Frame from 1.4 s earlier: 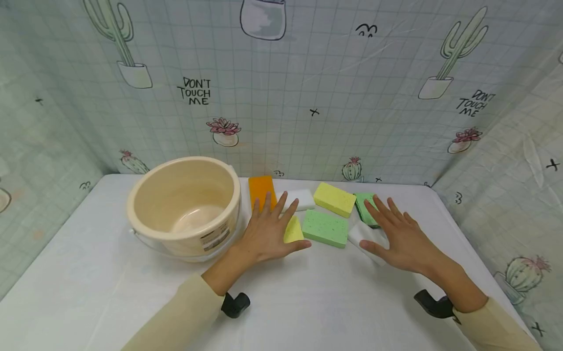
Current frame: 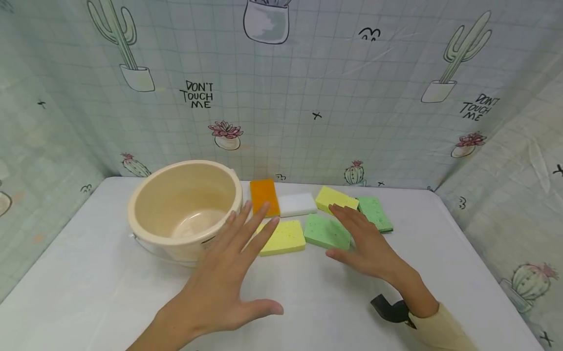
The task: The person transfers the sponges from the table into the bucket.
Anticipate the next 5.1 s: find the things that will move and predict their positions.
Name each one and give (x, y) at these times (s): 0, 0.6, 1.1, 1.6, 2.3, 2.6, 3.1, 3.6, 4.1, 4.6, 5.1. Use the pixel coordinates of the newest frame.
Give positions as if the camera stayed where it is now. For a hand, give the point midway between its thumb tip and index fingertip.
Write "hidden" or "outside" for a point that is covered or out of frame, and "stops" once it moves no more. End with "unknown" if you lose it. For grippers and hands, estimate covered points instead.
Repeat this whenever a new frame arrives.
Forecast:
yellow porous sponge: (281, 237) (281, 237) (281, 237) (281, 237) (281, 237) (279, 234) (277, 237) (282, 223) (278, 200) (260, 183) (232, 179)
left hand: (277, 261) (179, 217) (142, 196) (139, 195) (139, 200) stops
right hand: (328, 230) (306, 230) (296, 229) (291, 232) (292, 237) (293, 237) (293, 236) (300, 225) (301, 206) (285, 190) (257, 185)

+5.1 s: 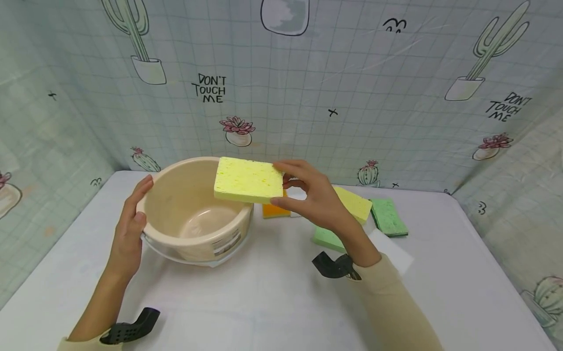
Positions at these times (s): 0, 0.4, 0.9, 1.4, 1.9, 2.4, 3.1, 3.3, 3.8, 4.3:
yellow porous sponge: (249, 180) (231, 181) (213, 184) (196, 189) (192, 190) (190, 190) (209, 223) stops
right hand: (270, 184) (252, 184) (234, 184) (216, 186) (209, 187) (207, 186) (209, 186) (213, 184) (235, 180) (253, 184)

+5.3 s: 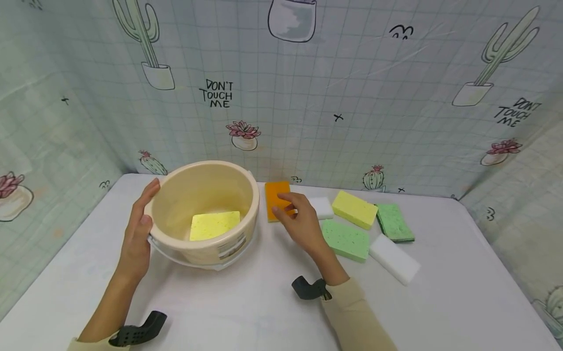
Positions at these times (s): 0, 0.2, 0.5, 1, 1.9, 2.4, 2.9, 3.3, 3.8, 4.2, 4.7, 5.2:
orange sponge: (278, 201) (278, 201) (278, 201) (278, 201) (272, 200) (272, 199) (270, 203) (270, 206) (273, 204) (277, 188) (279, 168) (242, 169)
right hand: (273, 203) (275, 206) (277, 208) (277, 211) (267, 212) (270, 206) (272, 211) (273, 216) (277, 211) (285, 196) (290, 179) (258, 179)

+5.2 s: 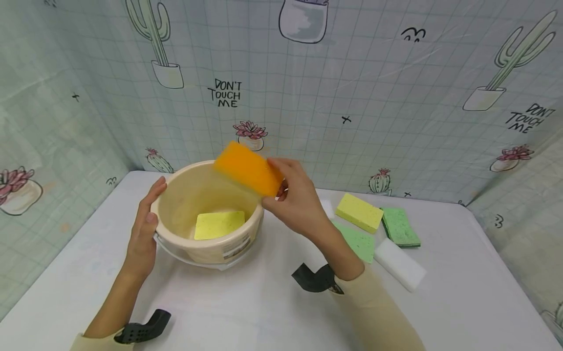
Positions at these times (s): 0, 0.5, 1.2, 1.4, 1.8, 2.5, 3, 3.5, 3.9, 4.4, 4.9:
orange sponge: (249, 170) (215, 185) (201, 197) (198, 197) (197, 199) (197, 199) (221, 222) stops
right hand: (265, 179) (234, 188) (219, 197) (216, 198) (214, 199) (212, 199) (238, 189) (263, 193) (289, 201) (309, 217) (334, 236)

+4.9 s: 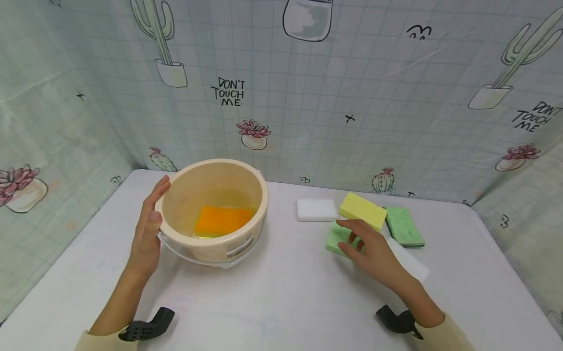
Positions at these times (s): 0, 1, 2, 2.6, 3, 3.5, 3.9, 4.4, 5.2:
light green porous sponge: (347, 241) (347, 241) (347, 241) (347, 241) (347, 241) (360, 243) (359, 245) (357, 244) (359, 240)
right hand: (337, 236) (367, 247) (369, 250) (371, 251) (371, 251) (371, 251) (372, 251) (371, 249) (375, 244)

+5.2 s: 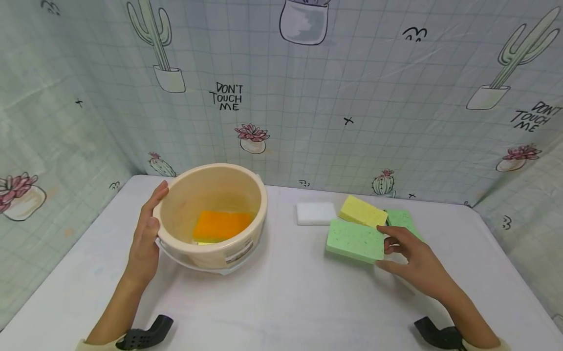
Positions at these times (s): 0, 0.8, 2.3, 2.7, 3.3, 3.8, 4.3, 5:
light green porous sponge: (355, 241) (347, 224) (300, 200) (281, 196) (250, 191) (225, 197) (211, 198) (200, 202)
right hand: (376, 247) (371, 231) (326, 208) (307, 203) (276, 196) (251, 198) (234, 199) (222, 202)

